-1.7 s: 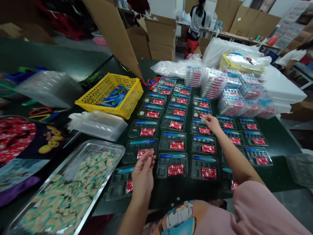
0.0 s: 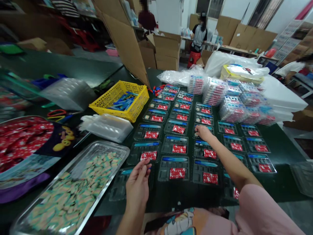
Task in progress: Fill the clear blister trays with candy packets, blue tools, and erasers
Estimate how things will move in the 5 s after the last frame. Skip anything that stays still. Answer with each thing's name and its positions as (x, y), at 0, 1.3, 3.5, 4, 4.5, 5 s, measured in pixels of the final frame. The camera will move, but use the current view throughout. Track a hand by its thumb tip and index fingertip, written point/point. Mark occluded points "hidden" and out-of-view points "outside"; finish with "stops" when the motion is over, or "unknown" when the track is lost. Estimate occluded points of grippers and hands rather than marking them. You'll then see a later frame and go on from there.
left hand: (146, 166)/(144, 162) outside unknown
right hand: (197, 134)/(196, 132) (157, 154)/(157, 154) unknown

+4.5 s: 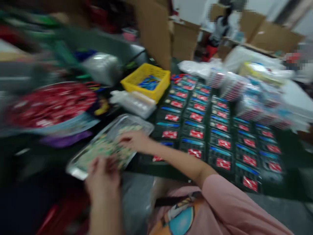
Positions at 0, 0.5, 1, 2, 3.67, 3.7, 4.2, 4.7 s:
small beige and green eraser: hidden (106, 164) (108, 165) (145, 144) (234, 121) (234, 121) (235, 119) hidden
left hand: (108, 152)/(105, 154) (105, 166)/(100, 163) (111, 166)/(108, 164) (146, 147)/(141, 146) (190, 144)/(185, 140) (190, 144)/(185, 140) (189, 145)/(183, 140) (166, 153)/(164, 147)
right hand: (119, 146)/(118, 147) (138, 141)/(136, 140) (137, 142)/(135, 141) (146, 149)/(145, 144) (235, 122)/(234, 122) (235, 122)/(234, 122) (236, 121)/(234, 121) (231, 114)/(228, 120)

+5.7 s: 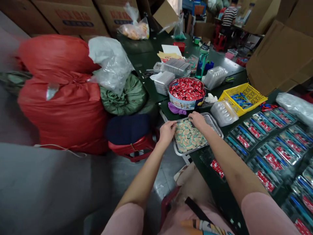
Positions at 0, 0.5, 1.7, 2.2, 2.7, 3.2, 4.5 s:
small stack of beige and green erasers: hidden hidden (190, 126) (188, 128) (192, 133) stops
left hand: (175, 126)/(178, 123) (181, 121)/(182, 122) (191, 131)/(191, 130) (189, 130)/(186, 125) (193, 135)/(190, 130) (192, 135)/(188, 131) (193, 137)/(190, 133)
right hand: (190, 120)/(189, 118) (192, 122)/(192, 122) (194, 129)/(192, 127) (198, 129)/(197, 126) (199, 130)/(199, 128) (198, 135)/(197, 133) (198, 137)/(194, 133)

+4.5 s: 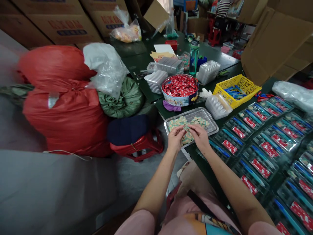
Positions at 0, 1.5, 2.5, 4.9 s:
small stack of beige and green erasers: (186, 129) (194, 130) outside hidden
left hand: (186, 131)/(183, 127) (193, 132)/(190, 128) (311, 181)/(299, 173) (178, 128)/(178, 124)
right hand: (190, 130)/(186, 127) (195, 134)/(194, 129) outside unknown

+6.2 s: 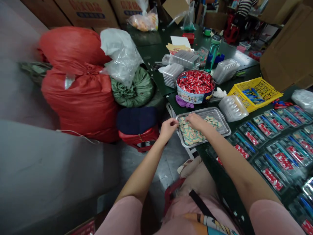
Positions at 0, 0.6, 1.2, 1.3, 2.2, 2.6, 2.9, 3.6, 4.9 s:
row of beige and green erasers: hidden (193, 122) (196, 124) (196, 124) (195, 125) (197, 126) (200, 129) (208, 134) (211, 136)
left hand: (179, 124)/(178, 125) (194, 126)/(191, 125) (197, 127)/(193, 126) (197, 126)/(192, 126) (191, 124)/(193, 123) (194, 126)/(195, 125) (198, 128)/(198, 127) (203, 133)/(202, 128) (207, 133)/(206, 130)
right hand: (189, 123)/(185, 122) (195, 123)/(193, 120) (198, 127)/(195, 123) (198, 126)/(196, 123) (205, 122)/(203, 120) (203, 127)/(200, 126) (202, 130)/(200, 130) (207, 137)/(205, 129) (209, 138)/(208, 135)

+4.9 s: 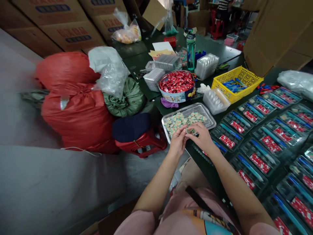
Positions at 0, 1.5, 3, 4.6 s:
row of beige and green erasers: (191, 131) (258, 161) outside hidden
left hand: (187, 130)/(186, 126) (253, 162)/(253, 149) (304, 204)/(295, 188) (182, 122)/(184, 118)
right hand: (187, 134)/(187, 130) (261, 167)/(261, 160) outside unknown

